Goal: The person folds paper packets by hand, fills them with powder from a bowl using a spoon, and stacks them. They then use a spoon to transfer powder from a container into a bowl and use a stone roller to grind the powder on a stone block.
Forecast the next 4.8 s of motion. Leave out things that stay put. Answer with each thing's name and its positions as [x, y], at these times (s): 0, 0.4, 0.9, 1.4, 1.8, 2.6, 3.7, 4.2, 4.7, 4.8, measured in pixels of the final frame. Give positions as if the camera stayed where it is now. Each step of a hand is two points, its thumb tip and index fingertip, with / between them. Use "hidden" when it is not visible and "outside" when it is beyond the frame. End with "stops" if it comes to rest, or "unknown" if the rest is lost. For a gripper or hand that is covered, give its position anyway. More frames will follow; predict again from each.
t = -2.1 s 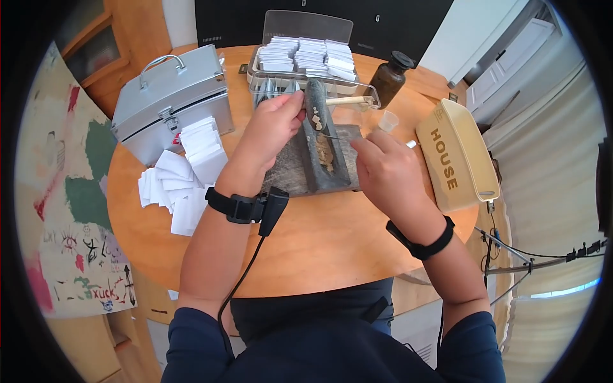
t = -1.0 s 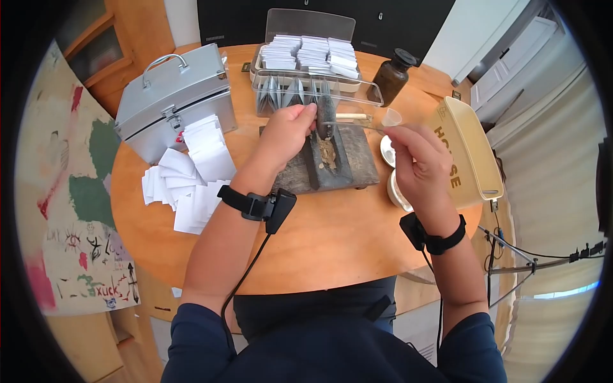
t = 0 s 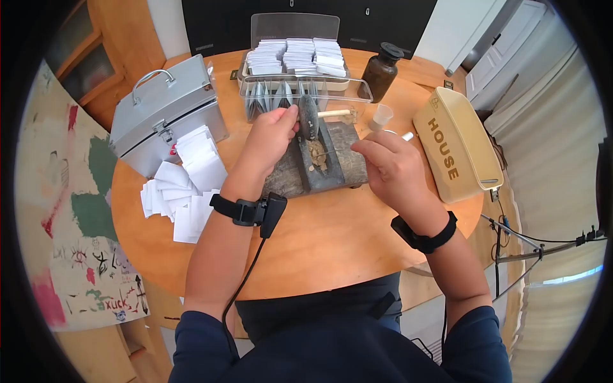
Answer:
stone roller wheel with wooden axle: [308, 117] [305, 114] [306, 115] [305, 113] stops
thin metal spoon: [337, 151] [336, 146] [332, 161] [335, 162] [318, 133] [321, 137] [323, 137] [329, 150] [339, 161] [334, 158]
left hand: [296, 105]/[300, 123] [293, 102]/[298, 121] [293, 101]/[298, 120] [292, 100]/[297, 120] [284, 94]/[293, 112] [287, 96]/[291, 116] [288, 95]/[292, 118] [287, 95]/[292, 116] [287, 101]/[296, 118] [287, 100]/[295, 117]
right hand: [371, 155]/[360, 150] [375, 150]/[362, 146] [369, 164]/[358, 157] [368, 167]/[359, 160] [351, 144]/[340, 136] [347, 149]/[345, 147] [347, 148]/[352, 153] [356, 160]/[353, 156] [371, 163]/[366, 160] [368, 164]/[362, 161]

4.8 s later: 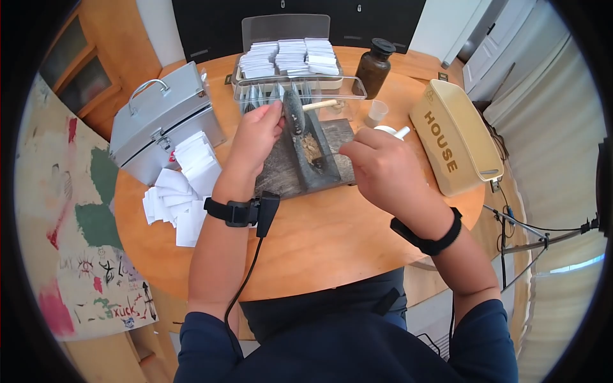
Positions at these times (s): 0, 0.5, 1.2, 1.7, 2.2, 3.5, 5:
thin metal spoon: [328, 156] [322, 151] [322, 145] [319, 144] [323, 139] [325, 146] [321, 147]
right hand: [362, 161]/[355, 158] [348, 158]/[344, 154] [350, 151]/[344, 148] [348, 147]/[342, 144] [346, 150]/[339, 144] [350, 148]/[346, 143] [347, 155]/[346, 153]

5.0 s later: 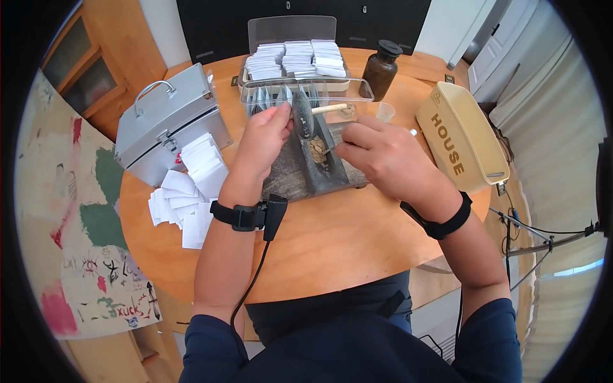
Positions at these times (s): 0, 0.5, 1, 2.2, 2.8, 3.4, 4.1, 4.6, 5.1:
stone roller wheel with wooden axle: [302, 115] [301, 114] [301, 113] [307, 119] [315, 124] stops
thin metal spoon: [329, 150] [327, 134] [327, 143] [425, 180] hidden hidden hidden hidden hidden
left hand: [289, 102]/[297, 119] [286, 98]/[291, 120] [286, 103]/[296, 119] [293, 105]/[295, 123] [302, 108]/[307, 128] [300, 114]/[309, 129] [302, 111]/[306, 131] stops
right hand: [355, 158]/[354, 157] [354, 148]/[351, 146] [347, 155]/[346, 152] [441, 184]/[442, 185] [366, 118]/[361, 112] [368, 120]/[365, 115] [363, 121]/[360, 119] [354, 126]/[353, 117] [369, 119]/[365, 123]

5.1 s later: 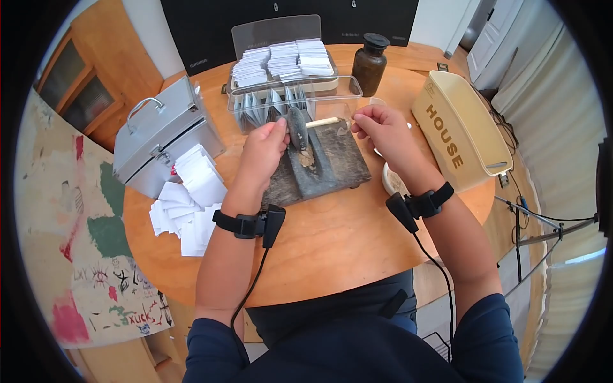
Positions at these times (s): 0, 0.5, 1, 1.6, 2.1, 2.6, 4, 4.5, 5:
right hand: [355, 117]/[351, 121] [341, 114]/[335, 114] [348, 111]/[343, 110] [346, 117]/[344, 118] [343, 127]/[341, 121] [340, 129]/[336, 128] [340, 134]/[339, 128] [342, 129]/[339, 125] [337, 127]/[337, 127]

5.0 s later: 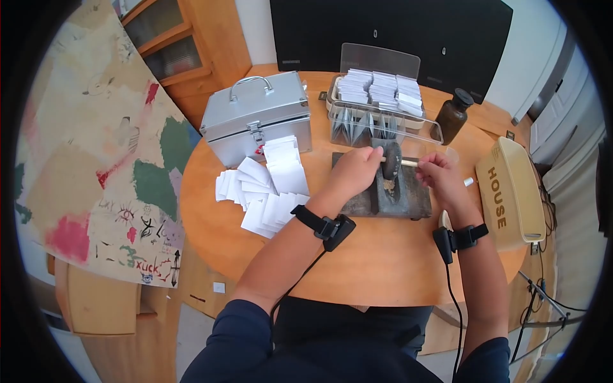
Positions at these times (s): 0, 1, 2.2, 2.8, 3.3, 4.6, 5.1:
left hand: [380, 150]/[372, 166] [373, 155]/[369, 170] [373, 156]/[365, 170] [374, 161]/[365, 173] [370, 158]/[362, 172] [371, 154]/[363, 173] [371, 159]/[360, 178]

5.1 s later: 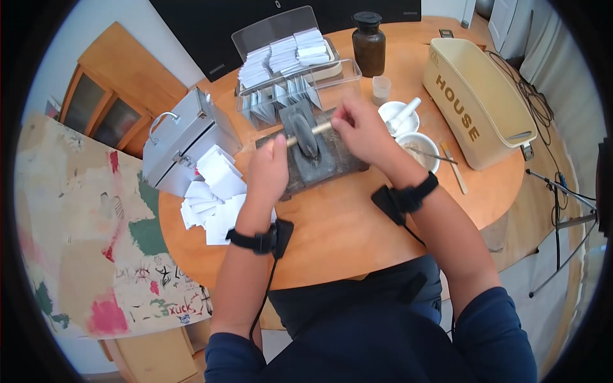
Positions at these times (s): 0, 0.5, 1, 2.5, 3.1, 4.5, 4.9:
stone roller wheel with wooden axle: [305, 135] [306, 139] [299, 125] [307, 130] [307, 132] [295, 128] [293, 129]
left hand: [278, 134]/[281, 156] [279, 135]/[282, 158] [275, 125]/[280, 148] [278, 128]/[281, 147] [278, 131]/[285, 149] [266, 132]/[266, 154] [264, 129]/[265, 153]

